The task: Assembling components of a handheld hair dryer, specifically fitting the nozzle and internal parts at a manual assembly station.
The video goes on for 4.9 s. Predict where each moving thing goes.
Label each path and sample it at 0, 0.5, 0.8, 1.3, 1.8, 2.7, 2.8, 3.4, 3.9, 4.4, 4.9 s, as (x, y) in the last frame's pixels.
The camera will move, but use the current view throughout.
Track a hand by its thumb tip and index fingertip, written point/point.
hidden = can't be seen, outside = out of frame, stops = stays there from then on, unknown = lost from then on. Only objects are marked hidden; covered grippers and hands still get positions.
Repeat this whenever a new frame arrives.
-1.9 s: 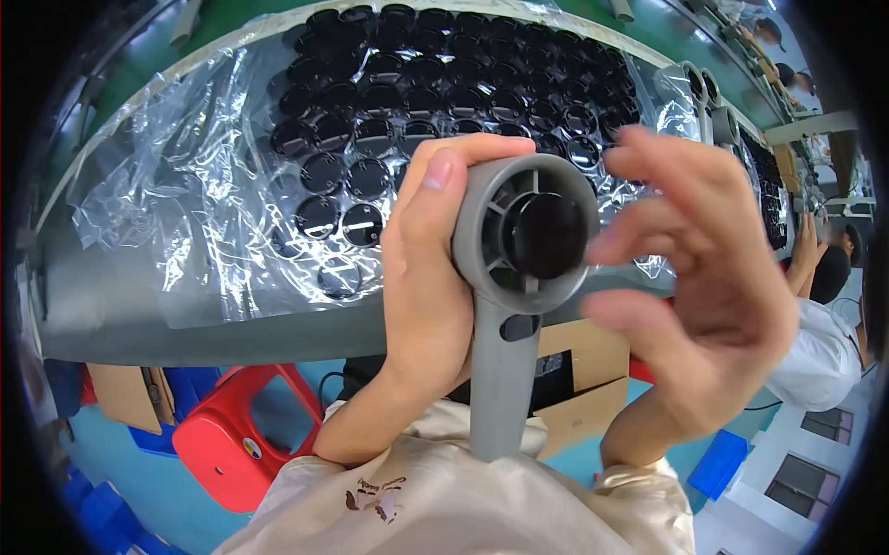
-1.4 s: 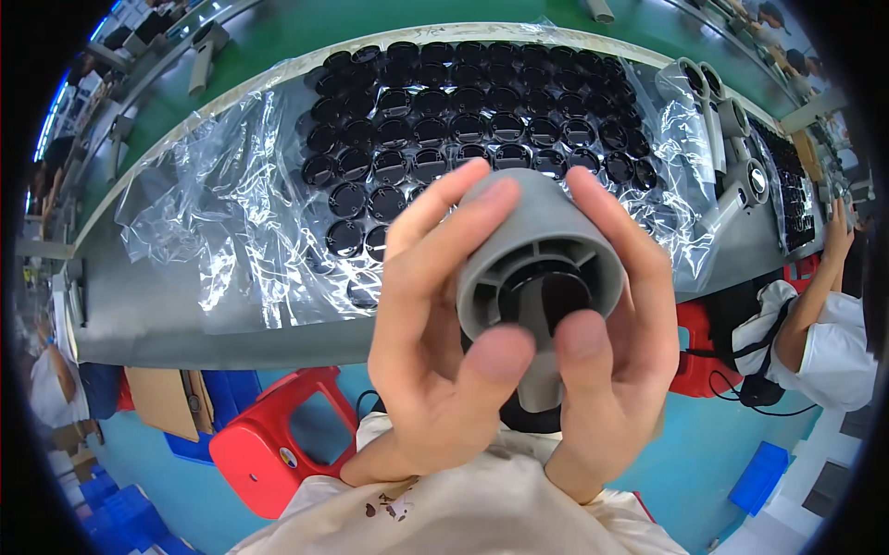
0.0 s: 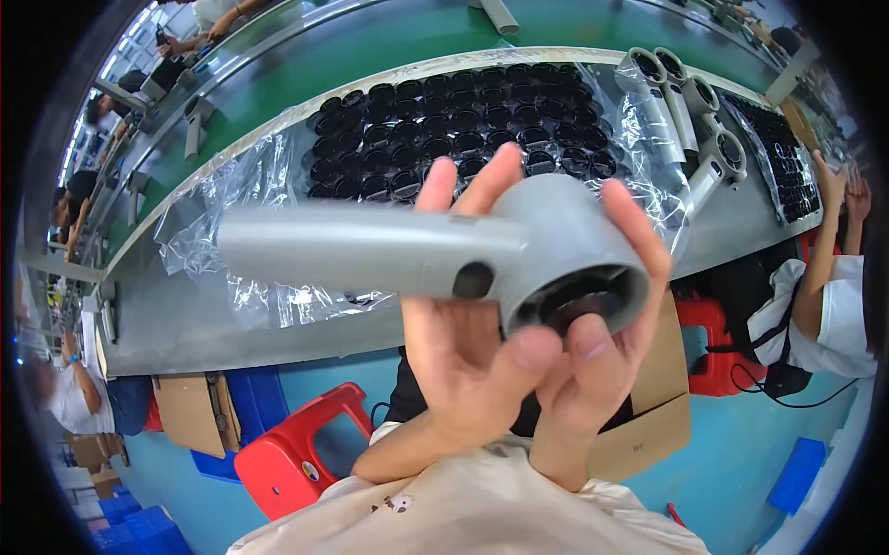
gray handheld fan housing with black cap: (493, 257) (475, 217) (479, 236) (507, 261) (481, 251) (480, 415) (480, 413) (487, 416) (503, 423) (522, 412) (530, 418)
left hand: (536, 340)/(440, 170) (551, 246)/(488, 170) (504, 309)/(488, 209) (514, 382)/(477, 224) (489, 307)/(479, 201) (494, 442)/(513, 409) (493, 442)/(514, 405) (499, 416)/(508, 374) (512, 413)/(518, 386) (529, 429)/(532, 385) (546, 372)/(544, 361)
right hand: (603, 324)/(619, 189) (552, 254)/(569, 195) (540, 299)/(611, 173) (490, 351)/(566, 189) (471, 323)/(528, 207) (482, 433)/(508, 390) (482, 433)/(508, 390) (505, 419)/(521, 376) (519, 404)/(529, 375) (531, 429)/(551, 379) (570, 384)/(545, 374)

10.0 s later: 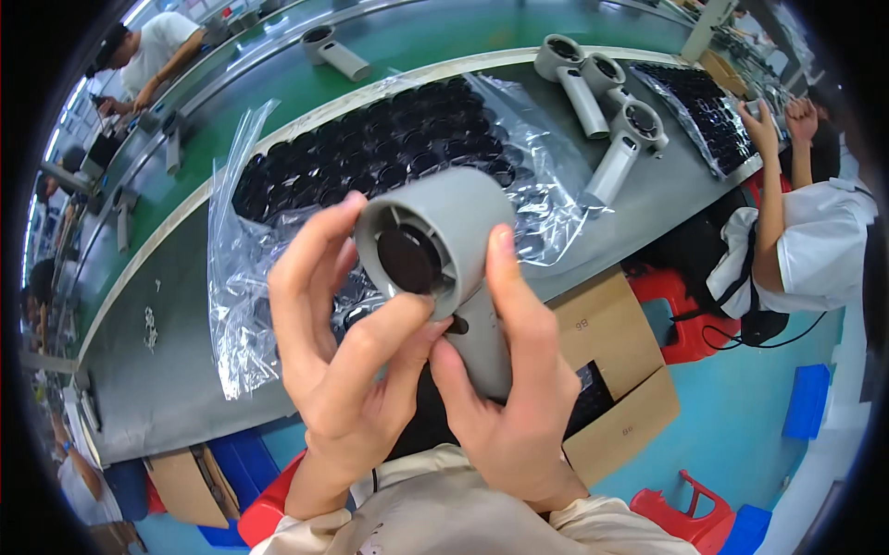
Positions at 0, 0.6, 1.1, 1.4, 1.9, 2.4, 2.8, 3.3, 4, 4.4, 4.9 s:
gray handheld fan housing with black cap: (447, 277) (437, 263) (474, 252) (488, 257) (458, 267) (544, 74) (541, 84) stops
gray handheld fan housing with black cap: (571, 78) (571, 78) (571, 78) (571, 78) (571, 78) (571, 78) (582, 72) (581, 21) (308, 320) (301, 347) (381, 288)
left hand: (428, 308)/(421, 296) (416, 304)/(415, 286) (444, 293)/(460, 274) (460, 296)/(479, 287) (438, 298)/(455, 288) (455, 312)/(456, 305) (431, 331)/(411, 335) (415, 299)/(392, 289) (345, 217)/(424, 191) (313, 245)/(409, 204) (306, 308)/(382, 257)
right hand: (444, 340)/(505, 240) (435, 333)/(493, 242) (464, 322)/(531, 234) (467, 322)/(552, 236) (452, 325)/(517, 238) (539, 88)/(568, 72) (562, 67)/(570, 47) (591, 25)/outside (453, 313)/(465, 147) (471, 288)/(480, 180) (479, 340)/(506, 231)

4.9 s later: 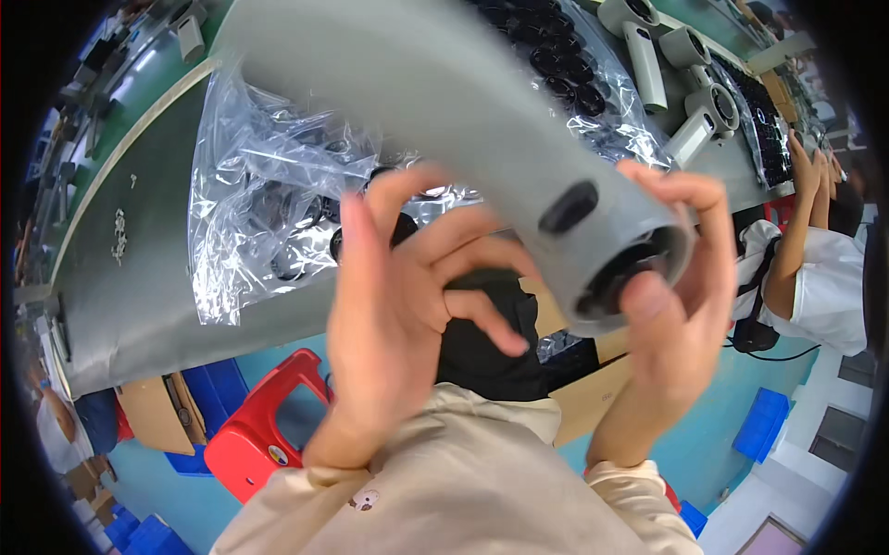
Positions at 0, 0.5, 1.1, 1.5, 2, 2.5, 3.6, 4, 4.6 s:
gray handheld fan housing with black cap: (542, 187) (492, 196) (565, 171) (644, 239) (690, 257) (647, 297) (448, 352) (423, 417) outside
left hand: (360, 200)/(453, 154) (495, 323)/(421, 157) (553, 308)/(444, 127) (600, 376)/(559, 158) (616, 308)/(551, 123) (605, 314)/(530, 140) (512, 346)/(459, 132) (501, 257)/(468, 144) (497, 256)/(451, 100)
right hand: (644, 293)/(630, 165) (541, 300)/(546, 180) (590, 273)/(577, 173) (646, 307)/(602, 166) (664, 296)/(599, 149) (694, 264)/(587, 154) (516, 374)/(566, 137) (528, 302)/(525, 133) (578, 278)/(565, 138)

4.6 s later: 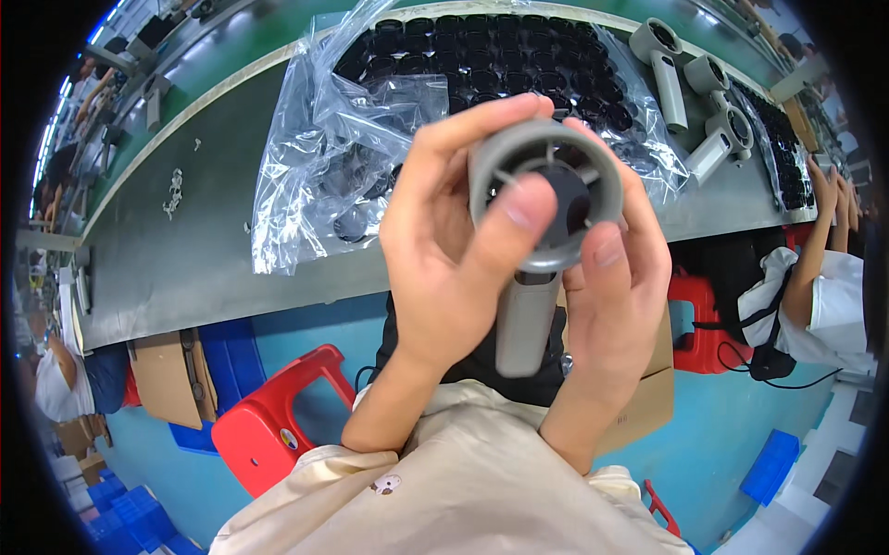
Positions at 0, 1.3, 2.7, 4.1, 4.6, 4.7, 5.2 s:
gray handheld fan housing with black cap: (539, 233) (730, 369) (755, 335) (836, 358) (804, 351) (799, 372) (685, 310)
left hand: (540, 184)/(508, 94) (686, 286)/(707, 265) (715, 266)/(716, 264) (725, 261)/(726, 267) (723, 262)/(727, 259) (736, 264)/(742, 246) (813, 321)/(816, 257)
right hand: (597, 220)/(589, 132) (784, 351)/(752, 318) (790, 340)/(796, 325) (783, 362)/(782, 380) (781, 375)/(785, 378) (779, 392)/(774, 397) (689, 396)/(668, 408)

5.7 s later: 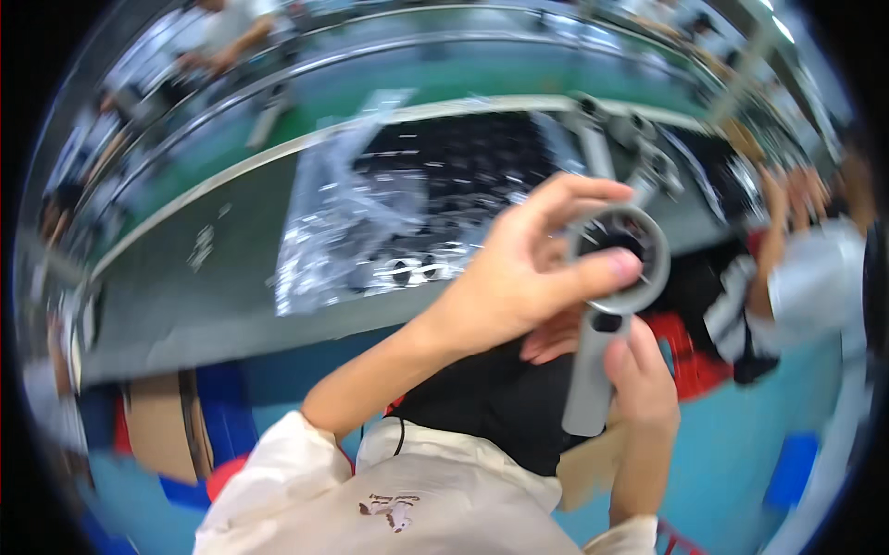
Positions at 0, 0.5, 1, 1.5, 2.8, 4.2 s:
gray handheld fan housing with black cap: (611, 298) (320, 60) (270, 104) (315, 84) hidden hidden
gray handheld fan housing with black cap: (650, 178) (650, 178) (650, 178) (659, 181) (538, 206) (734, 350)
left hand: (627, 265)/(616, 202) (318, 23)/(323, 31) (271, 80)/(264, 87) (216, 65)/(221, 55) (510, 182)/(508, 160) (690, 289)/(687, 301)
right hand: (612, 334)/(561, 309) (562, 382)/(562, 373) (669, 245)/(668, 263) (646, 194)/(658, 205) (548, 269)/(514, 230) (721, 374)/(734, 377)

